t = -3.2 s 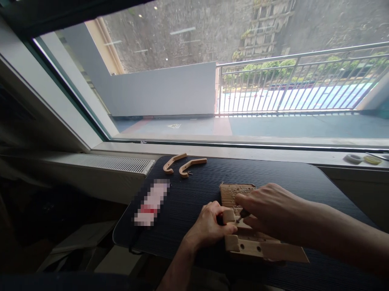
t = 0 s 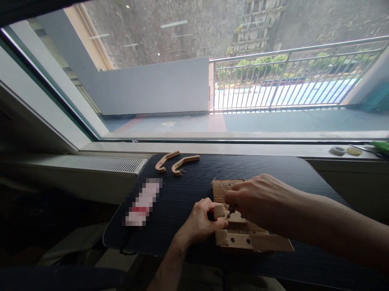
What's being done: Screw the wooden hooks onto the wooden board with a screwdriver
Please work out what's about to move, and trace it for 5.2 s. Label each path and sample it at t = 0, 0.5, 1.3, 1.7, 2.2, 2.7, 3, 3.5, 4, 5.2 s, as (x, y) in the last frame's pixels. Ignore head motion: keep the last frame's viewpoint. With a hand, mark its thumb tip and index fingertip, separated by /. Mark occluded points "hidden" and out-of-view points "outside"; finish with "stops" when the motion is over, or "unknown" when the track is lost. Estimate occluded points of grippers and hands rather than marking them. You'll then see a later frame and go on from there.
right hand: (244, 209)/(236, 211) (238, 204)/(238, 209) (244, 205)/(241, 212) (244, 209)/(239, 214) (243, 204)/(242, 212) (247, 213)/(235, 217) (251, 209)/(239, 215) (243, 212)/(234, 215) (241, 218)/(238, 222) (241, 211)/(236, 213)

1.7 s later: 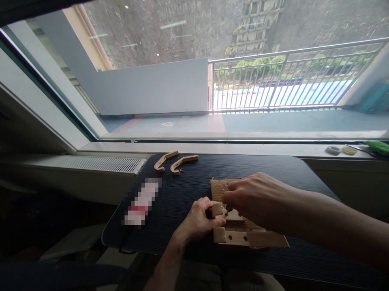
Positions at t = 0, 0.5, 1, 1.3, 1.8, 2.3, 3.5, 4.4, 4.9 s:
right hand: (241, 206)/(236, 211) (239, 202)/(239, 210) (243, 210)/(232, 214) (247, 207)/(236, 212) (240, 209)/(231, 212) (238, 215)/(235, 219) (237, 209)/(233, 211) (237, 211)/(231, 211) (245, 215)/(239, 222)

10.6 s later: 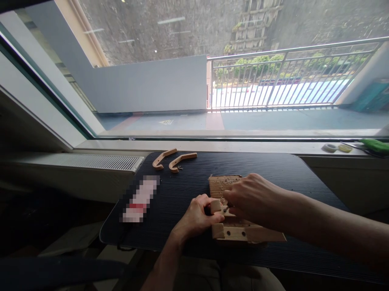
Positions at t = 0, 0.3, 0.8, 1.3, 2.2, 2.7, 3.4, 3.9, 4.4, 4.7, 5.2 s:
right hand: (238, 203)/(237, 209) (241, 208)/(234, 212) (244, 207)/(246, 214) (240, 212)/(234, 214) (247, 211)/(237, 212) (236, 203)/(236, 208) (239, 207)/(240, 214) (245, 212)/(232, 214) (234, 207)/(238, 210) (246, 212)/(235, 217) (236, 203)/(236, 208)

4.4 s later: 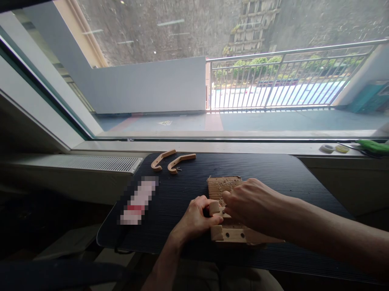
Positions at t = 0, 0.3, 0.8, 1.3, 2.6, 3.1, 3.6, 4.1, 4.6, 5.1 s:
right hand: (233, 209)/(236, 212) (245, 214)/(234, 219) (235, 205)/(234, 210) (244, 211)/(235, 215) (233, 205)/(235, 211) (244, 213)/(239, 219) (237, 207)/(234, 209) (239, 207)/(240, 213) (244, 215)/(232, 216) (237, 207)/(235, 210)

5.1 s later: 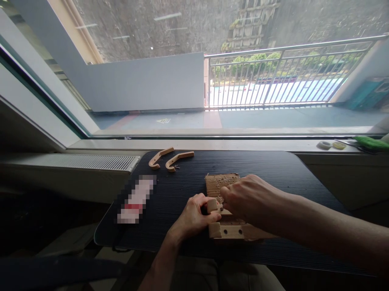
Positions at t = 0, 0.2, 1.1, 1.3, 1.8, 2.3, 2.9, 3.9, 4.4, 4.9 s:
right hand: (235, 204)/(233, 207) (236, 206)/(229, 207) (241, 214)/(227, 211) (239, 210)/(231, 216) (231, 200)/(229, 203) (239, 206)/(231, 210) (238, 208)/(230, 210) (235, 207)/(229, 209) (240, 206)/(234, 212) (238, 209)/(232, 214)

